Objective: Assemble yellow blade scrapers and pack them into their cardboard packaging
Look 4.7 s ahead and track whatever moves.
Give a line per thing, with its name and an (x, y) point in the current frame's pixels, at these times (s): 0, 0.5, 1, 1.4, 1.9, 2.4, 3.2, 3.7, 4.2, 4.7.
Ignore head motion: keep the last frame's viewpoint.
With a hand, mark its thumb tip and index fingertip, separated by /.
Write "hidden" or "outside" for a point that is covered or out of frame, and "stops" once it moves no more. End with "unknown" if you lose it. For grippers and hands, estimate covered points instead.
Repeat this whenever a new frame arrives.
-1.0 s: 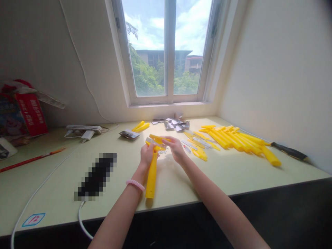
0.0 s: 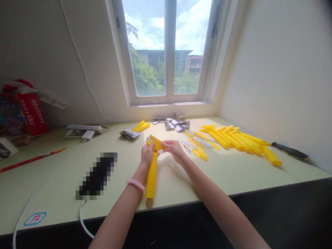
yellow plastic clamp plate: (156, 141) (156, 143) (154, 145) (154, 145) (158, 142) (155, 143) (156, 144) (165, 149) stops
left hand: (154, 144)/(156, 146) (147, 141)/(151, 143) (146, 143)/(149, 143) (148, 144)/(150, 143) (159, 142)/(163, 144) (158, 145)/(159, 147) (155, 145)/(156, 147) (164, 148)/(166, 150) (165, 149)/(168, 150) (166, 151)/(168, 152)
right hand: (161, 143)/(159, 144) (161, 145)/(159, 145) (160, 146)/(158, 144) (161, 146)/(158, 142) (165, 143)/(163, 141) (162, 146)/(160, 144) (170, 152)/(167, 152) (165, 144)/(164, 143) (163, 146)/(162, 145) (164, 147)/(163, 147)

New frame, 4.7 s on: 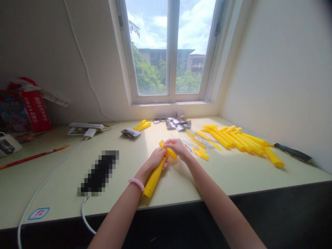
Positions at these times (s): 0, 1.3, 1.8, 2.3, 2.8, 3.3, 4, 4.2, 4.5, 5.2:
yellow blade scraper: (158, 168) (154, 163) (154, 163) (154, 163) (154, 164) (155, 164) (156, 163) (157, 162) (160, 158) (159, 149)
yellow plastic clamp plate: (168, 150) (155, 143) (156, 143) (157, 143) (157, 143) (158, 143) (159, 143) (160, 143) (161, 143) (160, 140)
left hand: (167, 150)/(169, 151) (156, 144)/(156, 146) (158, 145)/(160, 147) (159, 145)/(161, 147) (159, 145)/(160, 147) (159, 144)/(162, 148) (160, 143)/(161, 146) (157, 143)/(154, 139) (164, 156)/(165, 145) (160, 155)/(166, 143)

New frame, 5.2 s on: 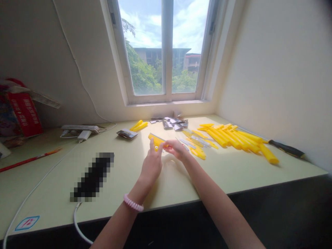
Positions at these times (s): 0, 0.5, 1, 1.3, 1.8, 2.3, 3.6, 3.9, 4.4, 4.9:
yellow blade scraper: (156, 149) (155, 149) (155, 149) (148, 143) (145, 148) (142, 153) (147, 158) stops
yellow plastic clamp plate: (156, 140) (156, 140) (155, 141) (150, 136) hidden hidden hidden hidden hidden hidden
left hand: (156, 156)/(162, 144) (157, 156)/(163, 143) (155, 155)/(162, 143) (150, 147)/(154, 136) (150, 139)/(144, 129) (149, 142)/(146, 132) (156, 148)/(156, 139) (155, 148)/(157, 139) (157, 150)/(158, 141) (155, 148)/(156, 138)
right hand: (164, 144)/(165, 144) (164, 144)/(164, 144) (164, 143)/(164, 144) (166, 143)/(164, 146) (164, 152)/(160, 153) (165, 145)/(163, 147) (166, 143)/(165, 144) stops

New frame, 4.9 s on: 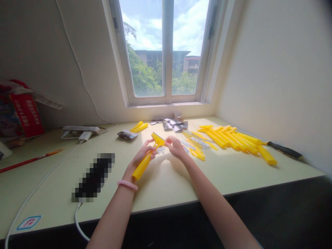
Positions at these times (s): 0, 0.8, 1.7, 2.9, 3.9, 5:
small clear-handled screwdriver: (186, 149) (186, 149) (186, 149) (171, 138) stops
left hand: (156, 149)/(156, 140) (156, 149)/(156, 141) (155, 149)/(156, 141) (152, 146)/(148, 139) stops
right hand: (167, 143)/(166, 145) (165, 143)/(165, 145) (164, 143)/(165, 145) (173, 137)/(173, 138) (172, 138)/(173, 139) (177, 133)/(174, 135)

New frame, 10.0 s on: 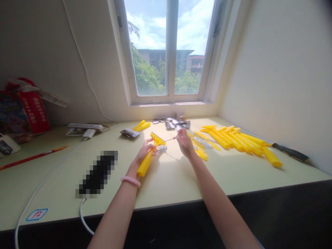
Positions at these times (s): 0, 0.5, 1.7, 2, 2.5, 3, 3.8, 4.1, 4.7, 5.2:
small clear-handled screwdriver: (176, 138) (176, 138) (175, 139) (175, 139) (175, 140) (186, 140) (189, 145) stops
left hand: (156, 147)/(154, 139) (156, 147)/(154, 139) (157, 147)/(155, 139) (156, 147)/(154, 138) (156, 146)/(154, 138) (152, 143)/(147, 136) stops
right hand: (177, 135)/(177, 135) (177, 135)/(177, 135) (176, 136)/(177, 137) (175, 137)/(176, 138) (174, 137)/(174, 139) (190, 128)/(186, 126) (162, 152)/(161, 152) (162, 152)/(161, 152) (163, 153)/(162, 153) (164, 154)/(163, 154)

